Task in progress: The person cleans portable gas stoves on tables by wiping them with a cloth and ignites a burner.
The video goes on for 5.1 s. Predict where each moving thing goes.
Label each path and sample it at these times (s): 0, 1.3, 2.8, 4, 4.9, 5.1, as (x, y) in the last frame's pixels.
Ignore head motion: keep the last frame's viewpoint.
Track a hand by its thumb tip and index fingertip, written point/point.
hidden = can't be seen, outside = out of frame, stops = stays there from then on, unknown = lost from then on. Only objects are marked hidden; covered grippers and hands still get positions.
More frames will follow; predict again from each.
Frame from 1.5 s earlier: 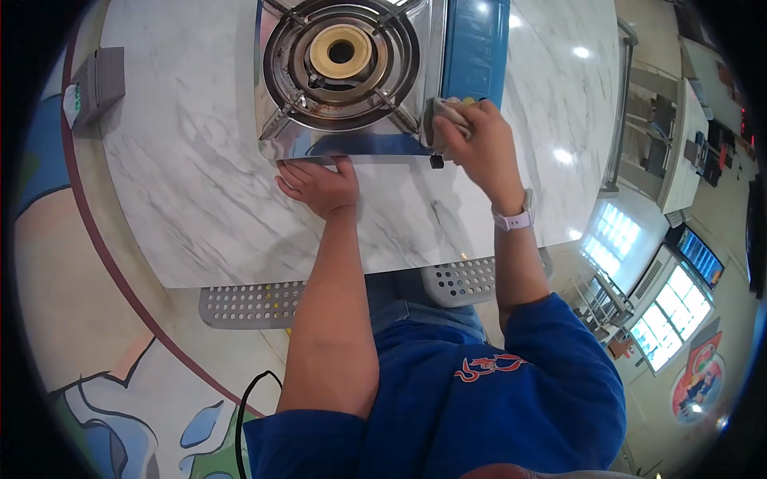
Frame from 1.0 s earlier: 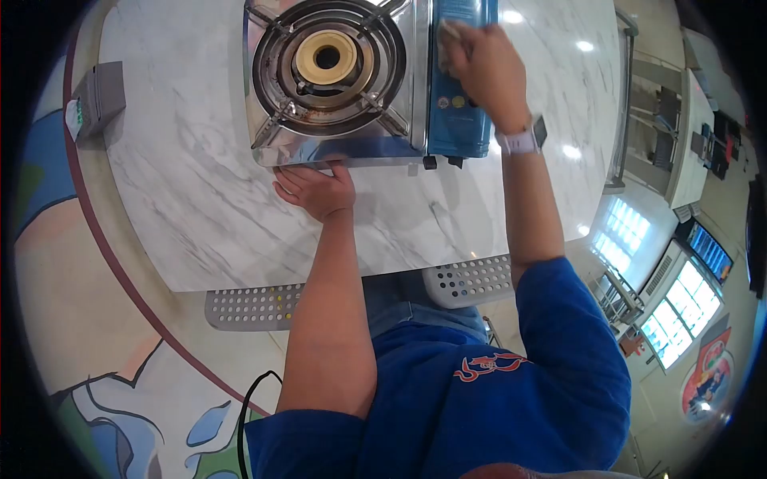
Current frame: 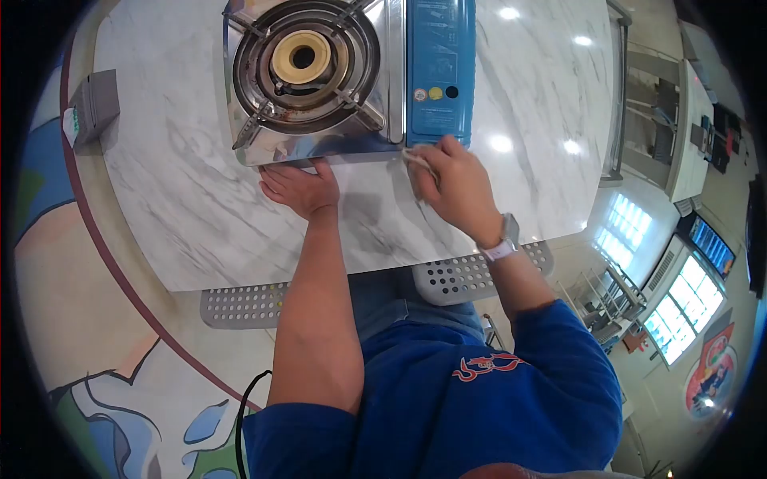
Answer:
beige cleaning cloth: (416, 170) (415, 156) (462, 157) (468, 166) (464, 168) (460, 159)
right hand: (421, 166)/(417, 155) (417, 159)/(418, 144) (458, 155)/(461, 144) (466, 165)/(468, 151) (463, 167)/(464, 152) (456, 166)/(453, 150)

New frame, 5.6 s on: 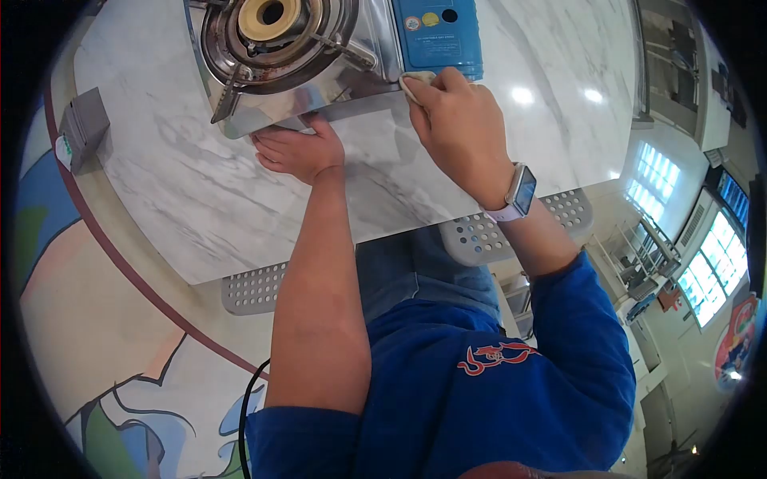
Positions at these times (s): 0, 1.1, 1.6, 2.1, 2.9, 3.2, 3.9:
beige cleaning cloth: (415, 85) (451, 89) (464, 100) (448, 95) (466, 94) (464, 83) (469, 76)
right hand: (418, 103)/(412, 88) (453, 109)/(447, 93) (461, 113)/(455, 90) (451, 109)/(440, 84) (473, 104)/(460, 84) (467, 101)/(455, 82) (470, 90)/(462, 73)

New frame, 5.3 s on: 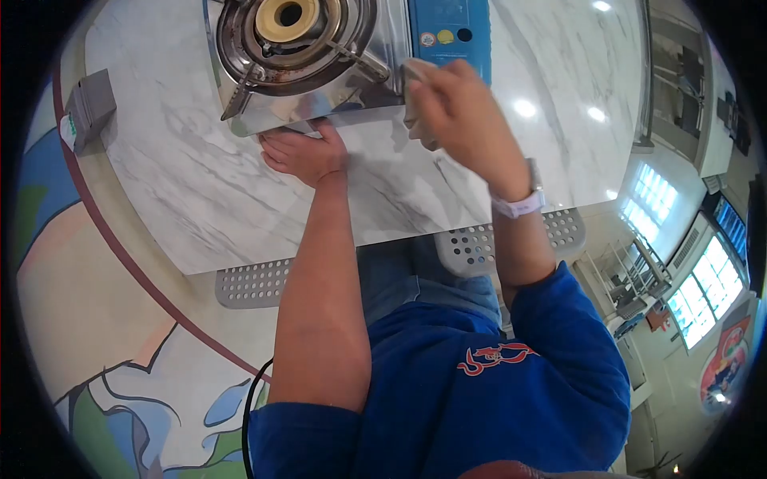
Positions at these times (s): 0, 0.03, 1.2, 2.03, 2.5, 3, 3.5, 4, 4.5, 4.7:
beige cleaning cloth: (417, 102) (423, 97) (418, 99) (431, 110) (513, 125) (508, 110) (512, 105) (502, 103) (498, 127) (520, 96)
left hand: (317, 118)/(260, 127) (317, 117)/(260, 127) (318, 120)/(260, 127) (317, 114)/(257, 126) (315, 113)/(257, 126) (312, 112)/(270, 113) (310, 115)/(257, 117) (309, 110)/(272, 116) (310, 110)/(276, 113) (312, 115)/(266, 112)
right hand: (417, 90)/(415, 75) (427, 84)/(423, 70) (415, 121)/(409, 97) (427, 134)/(426, 108) (521, 120)/(520, 96) (513, 111)/(505, 91) (513, 121)/(505, 101) (508, 105)/(495, 92) (499, 137)/(487, 114) (521, 97)/(513, 79)

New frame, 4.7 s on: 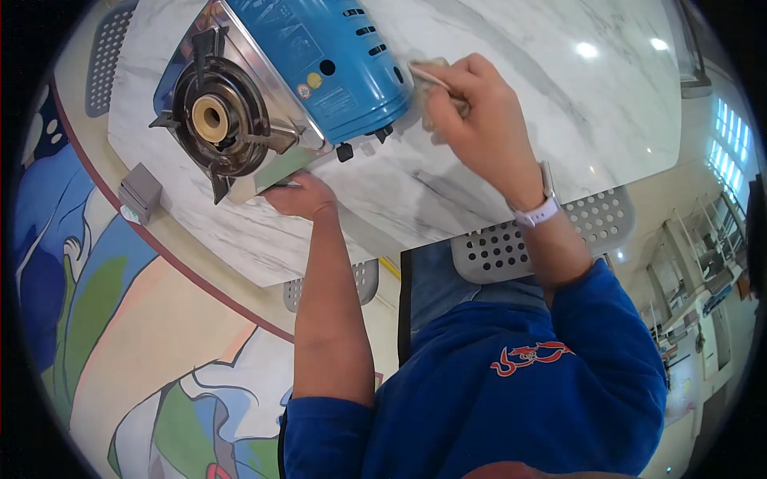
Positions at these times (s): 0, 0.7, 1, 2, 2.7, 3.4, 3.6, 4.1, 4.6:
beige cleaning cloth: (434, 93) (389, 58) (390, 34) (437, 39) (391, 36) (390, 33) (396, 38) (441, 44) (443, 26)
left hand: (289, 167)/(253, 178) (288, 165)/(253, 180) (287, 168)/(255, 177) (287, 164)/(253, 178) (289, 167)/(252, 179) (289, 166)/(253, 178) (289, 165)/(257, 173) (291, 155)/(269, 174) (287, 163)/(263, 172)
right hand: (432, 96)/(418, 75) (392, 68)/(377, 55) (387, 43)/(382, 41) (438, 17)/(415, 12) (393, 60)/(388, 47) (391, 47)/(387, 40) (399, 51)/(395, 45) (452, 4)/(431, 8) (485, 2)/outside

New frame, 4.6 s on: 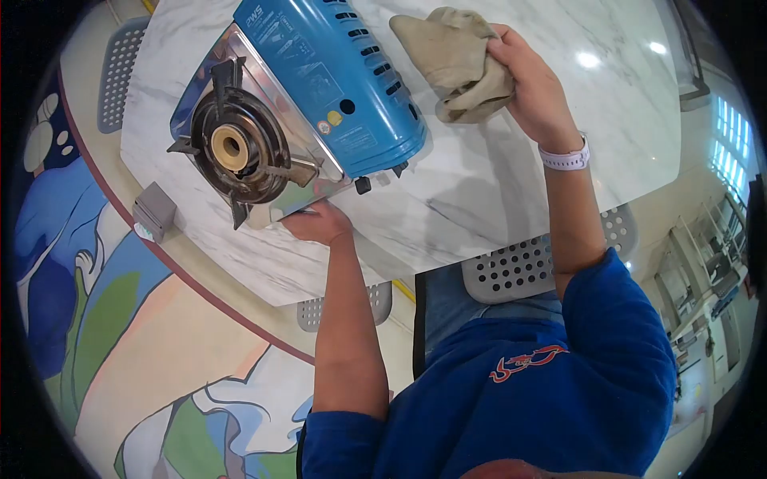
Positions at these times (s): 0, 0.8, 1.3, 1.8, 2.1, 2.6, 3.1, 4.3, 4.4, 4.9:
beige cleaning cloth: (455, 65) (469, 52) (547, 32) (473, 75) (413, 63) (388, 63) (382, 66) (447, 84) (445, 82) (436, 79)
right hand: (494, 40)/(467, 31) (481, 73)/(502, 56) (594, 24)/(588, 17) (461, 77)/(468, 58) (420, 91)/(409, 71) (419, 80)/(402, 67) (418, 85)/(399, 73) (442, 46)/(451, 34) (469, 30)/(491, 21) (444, 90)/(453, 77)

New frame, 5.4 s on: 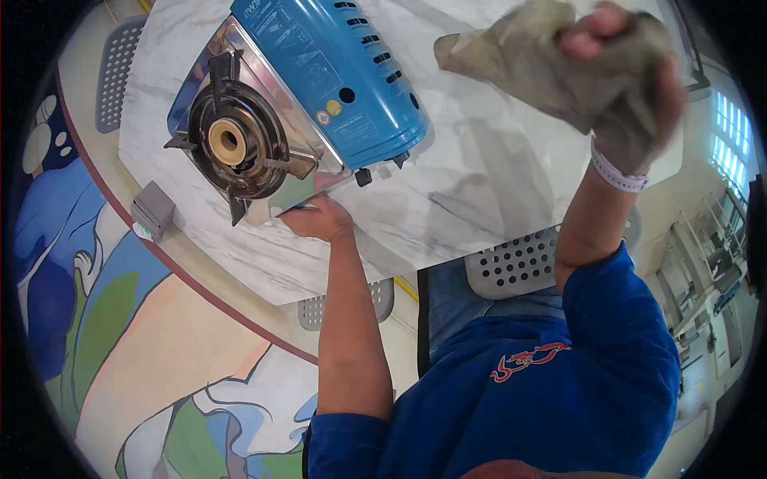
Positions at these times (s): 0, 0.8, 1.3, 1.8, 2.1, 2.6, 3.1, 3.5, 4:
beige cleaning cloth: (563, 72) (504, 59) (505, 57) (505, 58) (504, 57) (506, 56) (504, 56) stops
right hand: (660, 68)/(590, 20) (420, 70)/(404, 68) (420, 71)/(406, 67) (416, 65)/(404, 62) (415, 68)/(402, 66) (415, 66)/(404, 64) (413, 69)/(398, 65) stops

